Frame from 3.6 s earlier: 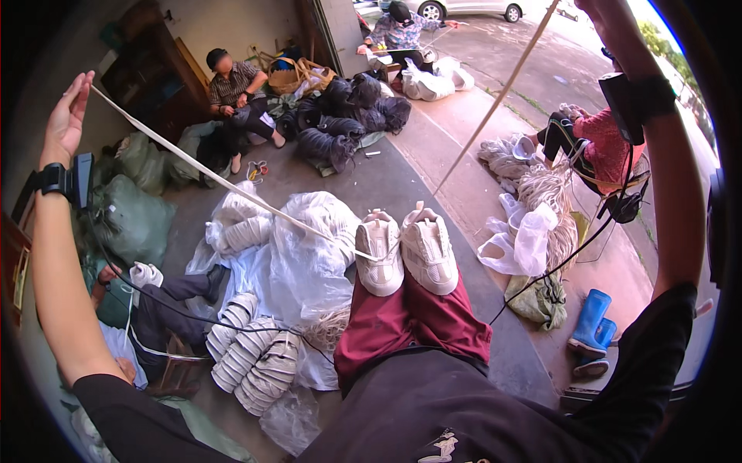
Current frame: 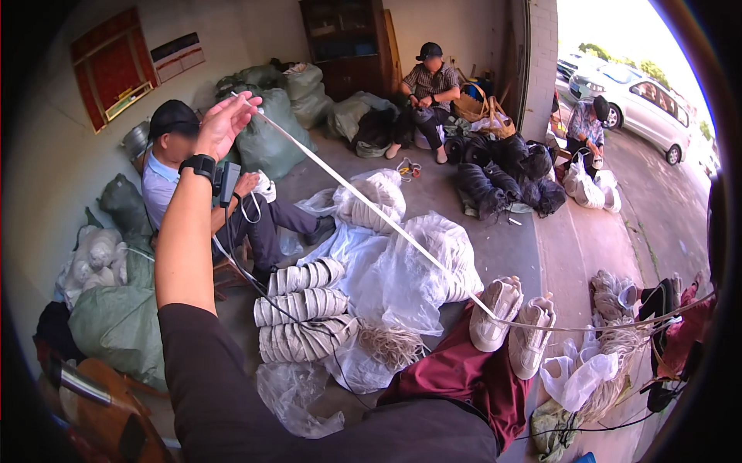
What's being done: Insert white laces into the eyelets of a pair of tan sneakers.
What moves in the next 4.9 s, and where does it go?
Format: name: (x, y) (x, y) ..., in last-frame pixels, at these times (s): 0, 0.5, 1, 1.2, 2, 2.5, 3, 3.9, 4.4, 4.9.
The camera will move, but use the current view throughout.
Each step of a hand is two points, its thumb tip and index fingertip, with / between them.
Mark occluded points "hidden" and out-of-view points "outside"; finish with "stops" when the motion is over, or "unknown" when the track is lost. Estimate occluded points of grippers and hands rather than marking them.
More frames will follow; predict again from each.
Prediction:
white shoelace: (496, 319) (497, 327) (499, 342) (521, 334) (678, 219) (587, 321) (586, 309) (593, 301) (594, 296) (589, 305)
left hand: (245, 94)/(253, 92) (252, 98)/(258, 93) (256, 73)/(261, 76) (290, 20)/(296, 21) unknown

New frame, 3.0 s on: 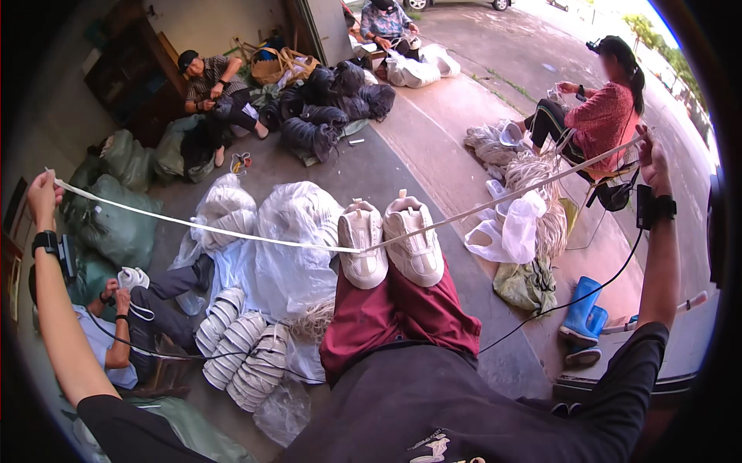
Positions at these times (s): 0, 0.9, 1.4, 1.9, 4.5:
white shoelace: (357, 250) (371, 227) (377, 212) (371, 234) outside
left hand: (54, 166)/(56, 168) (61, 215)/(62, 218) (68, 217)/(70, 220) (67, 60)/(69, 61) unknown
right hand: (648, 129)/(642, 120) (642, 154)/(637, 152) (636, 135)/(630, 133) (615, 15)/outside unknown

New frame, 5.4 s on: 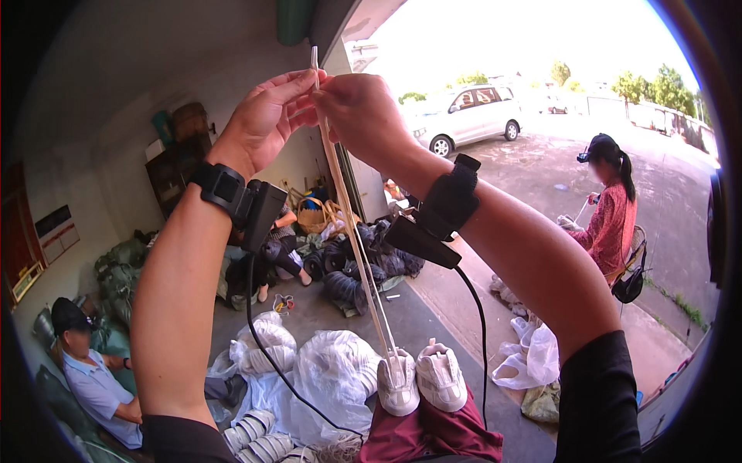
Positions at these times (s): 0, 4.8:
tan sneaker: (398, 382) (378, 373)
right hand: (319, 92)/(321, 106) (381, 373)/(391, 352)

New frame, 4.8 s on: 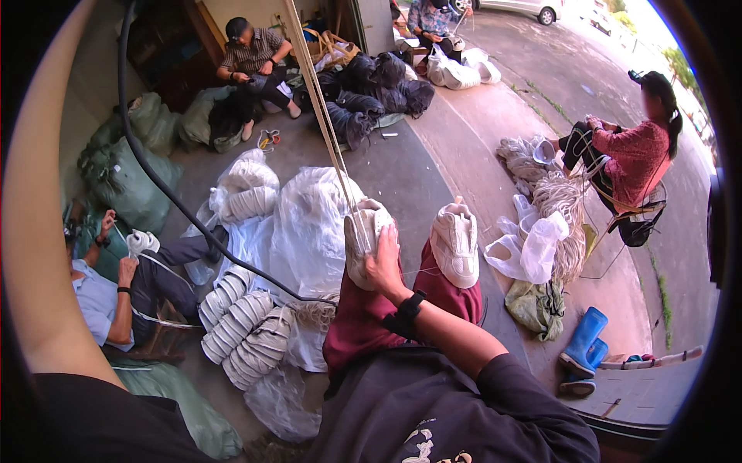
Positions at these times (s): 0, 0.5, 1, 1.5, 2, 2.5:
white shoelace: hidden hidden (293, 75) outside outside outside
tan sneaker: (366, 242) (375, 240) (363, 240) (380, 254) (388, 261) (382, 262)
right hand: (371, 252)/(389, 222) (375, 245)/(400, 221) (378, 246)/(400, 219) (382, 263)/(406, 232) (392, 266)/(416, 234) (385, 269)/(409, 239)

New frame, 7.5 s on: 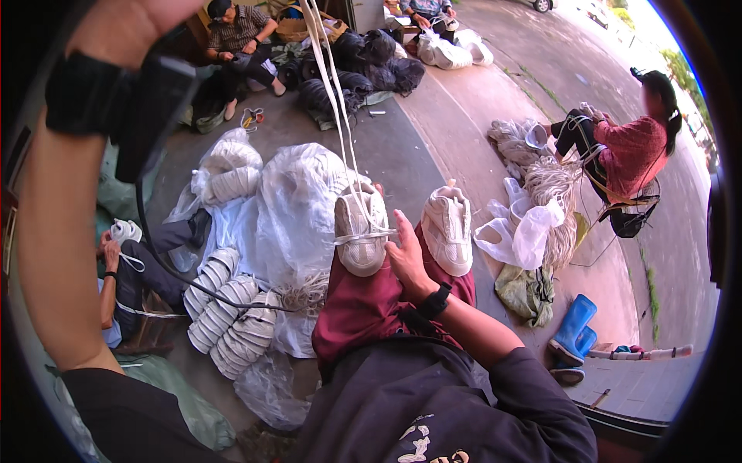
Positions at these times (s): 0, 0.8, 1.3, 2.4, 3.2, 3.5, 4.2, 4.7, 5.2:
white shoelace: (345, 139) (367, 210) (352, 210) (356, 218) (366, 216) (362, 204) (390, 190) (478, 217) (527, 221)
left hand: outside (363, 211)/(374, 207) (350, 212)/(360, 210) (354, 229)/(356, 227) (353, 224)/(360, 223) (244, 181)/(251, 170) (221, 159)/(220, 149) (398, 210)/(395, 208) (411, 214)/(406, 215)
right hand: (394, 237)/(405, 207) (372, 223)/(369, 221) (358, 220)/(354, 227) (370, 228)/(369, 236) (385, 232)/(382, 237) (489, 175)/(477, 174) (650, 209)/(648, 205) (646, 217)/(643, 214) (650, 227)/(647, 225)

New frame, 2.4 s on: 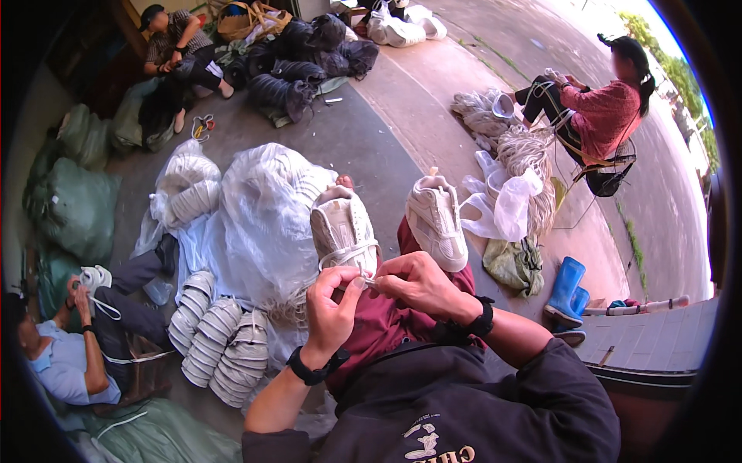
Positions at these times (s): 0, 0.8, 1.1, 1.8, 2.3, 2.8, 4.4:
white shoelace: (362, 264) (375, 260) (381, 265) (413, 235) (491, 225) (543, 222) (386, 294)
left hand: (361, 279)/(363, 275) (360, 275)/(367, 269) (202, 252)/(207, 231) (163, 227)/(159, 212) (401, 232)/(396, 229) (417, 235)/(411, 236) (415, 331)/(421, 319)
right hand: (385, 278)/(383, 285) (404, 278)/(399, 282) (525, 193)/(510, 192) (656, 194)/(654, 189) (649, 199)/(647, 196) (651, 206)/(648, 204) (366, 230)/(374, 234)

